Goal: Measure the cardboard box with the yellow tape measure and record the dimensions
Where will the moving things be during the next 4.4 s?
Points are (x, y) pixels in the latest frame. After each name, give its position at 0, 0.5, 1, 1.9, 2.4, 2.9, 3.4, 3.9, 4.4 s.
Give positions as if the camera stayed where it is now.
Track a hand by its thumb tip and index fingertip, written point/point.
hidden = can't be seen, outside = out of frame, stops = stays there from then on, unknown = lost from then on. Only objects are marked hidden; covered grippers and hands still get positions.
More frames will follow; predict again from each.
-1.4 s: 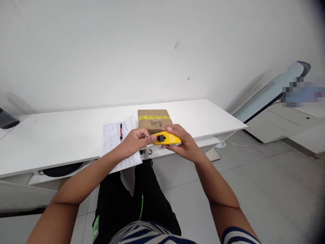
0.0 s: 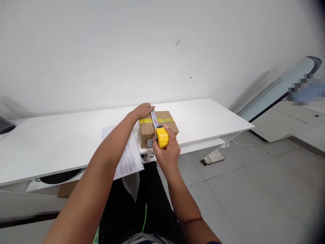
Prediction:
yellow tape measure: (162, 137) (162, 133) (176, 143) (195, 139) (195, 122) (183, 112) (183, 117) (103, 114) (110, 121)
red and black pen: (123, 132) (123, 132) (123, 132) (123, 132) (123, 132) (123, 132) (123, 132) (123, 132) (125, 138)
left hand: (156, 108)/(151, 113) (156, 107)/(151, 113) (172, 120)/(165, 117) (144, 130)/(143, 124) (150, 111)/(143, 124) (150, 117)/(143, 122) (137, 102)/(132, 108) (89, 103)/(108, 109) (102, 112)/(111, 118)
right hand: (155, 139)/(165, 126) (155, 136)/(167, 124) (165, 144)/(178, 140) (181, 145)/(189, 133) (185, 132)/(193, 116) (181, 118)/(186, 103) (183, 120)/(184, 108) (109, 119)/(106, 108) (124, 134)/(122, 133)

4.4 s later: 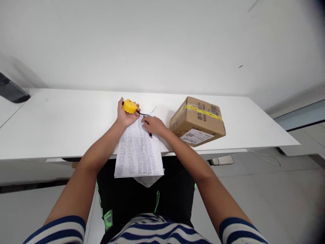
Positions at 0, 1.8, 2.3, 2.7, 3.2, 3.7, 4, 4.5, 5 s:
yellow tape measure: (130, 106) (144, 112) (149, 119) (151, 119) (150, 117) (136, 111) (139, 112) (141, 112) (142, 113)
red and black pen: (149, 131) (168, 126) (161, 125) (162, 123) (162, 121) (162, 122) stops
left hand: (122, 94)/(132, 103) (150, 117)/(143, 111) unknown
right hand: (144, 123)/(140, 122) (160, 116)/(153, 118) (152, 121)/(152, 115) (153, 120)/(152, 116) (153, 116)/(151, 112) (148, 117)/(149, 126) (146, 122)/(150, 128) (148, 122)/(151, 128) (148, 122)/(152, 129)

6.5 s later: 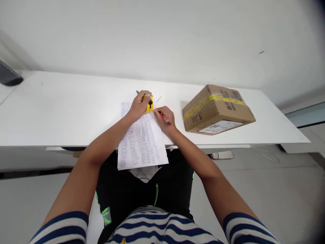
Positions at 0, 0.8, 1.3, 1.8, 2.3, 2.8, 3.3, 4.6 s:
yellow tape measure: (149, 104) (218, 181) outside (245, 221) (256, 185) outside (282, 98) (276, 94)
red and black pen: (162, 116) (130, 104) stops
left hand: (150, 94)/(151, 95) (204, 179)/(183, 164) outside/(211, 238) (227, 229)/(209, 225) (174, 190)/(151, 186) (211, 121)/(190, 128) (220, 88)/(210, 81) (238, 86)/(223, 89)
right hand: (155, 111)/(153, 113) (202, 184)/(222, 164) (244, 241)/(231, 225) (230, 218)/(213, 200) (233, 183)/(216, 161) outside (294, 96)/(283, 88) (323, 72)/(283, 89)

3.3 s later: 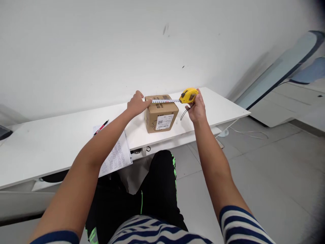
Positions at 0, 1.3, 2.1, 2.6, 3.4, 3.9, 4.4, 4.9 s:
yellow tape measure: (189, 96) (186, 94) (182, 94) (179, 93) (180, 93) (180, 94) (180, 93) (176, 97)
left hand: (150, 101)/(144, 99) (163, 96)/(160, 99) (164, 98)/(161, 99) (163, 97)/(161, 99) stops
right hand: (196, 93)/(194, 89) (197, 78)/(191, 90) (191, 81)/(192, 90) (187, 79)/(189, 90) (192, 79)/(189, 92) (190, 79)/(191, 91) (186, 79)/(181, 87) (176, 88)/(176, 90)

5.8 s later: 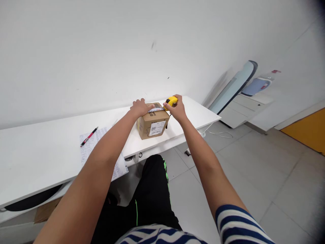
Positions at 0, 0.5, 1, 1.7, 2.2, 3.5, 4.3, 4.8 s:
cardboard box with yellow tape: (153, 122) (153, 122) (153, 122) (153, 122) (153, 122) (153, 122) (134, 128) (134, 130)
yellow tape measure: (171, 102) (172, 102) (170, 107) (160, 132) (151, 132) (167, 191) (174, 163) (132, 118)
left hand: (155, 105)/(146, 102) (143, 100)/(138, 102) (136, 102)/(134, 107) (161, 93)/(155, 97) (157, 103)/(150, 106) (182, 173)/(170, 167) (128, 135)/(112, 121) (118, 119)/(120, 129)
right hand: (164, 105)/(173, 97) (164, 105)/(172, 98) (166, 110)/(170, 97) (154, 133)/(167, 124) (149, 130)/(165, 118) (160, 188)/(163, 177) (167, 167)/(171, 162) (132, 127)/(132, 118)

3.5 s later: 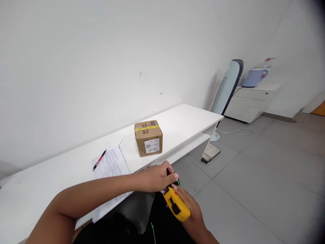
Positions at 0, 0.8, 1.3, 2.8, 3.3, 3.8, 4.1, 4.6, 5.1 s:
cardboard box with yellow tape: (148, 138) (136, 145) stops
yellow tape measure: (176, 203) (180, 173) (131, 137) (155, 129) (148, 126) (101, 138) (84, 153) (80, 161) (105, 149)
red and black pen: (100, 160) (100, 160) (100, 160) (100, 160) (100, 160) (100, 160) (100, 160) (98, 166) (118, 152)
left hand: (181, 180)/(173, 177) (133, 152)/(118, 142) (120, 141)/(124, 148) (128, 137)/(126, 146) (117, 130)/(114, 138) (88, 138)/(110, 138) (74, 150)/(85, 148) (70, 160)/(81, 156) (96, 143)/(106, 145)
right hand: (172, 202)/(171, 189) (173, 178)/(178, 172) (132, 145)/(132, 137) (155, 134)/(153, 123) (147, 132)/(148, 120) (100, 144)/(99, 128) (111, 163)/(110, 159) (109, 157)/(107, 158) (117, 150)/(121, 158)

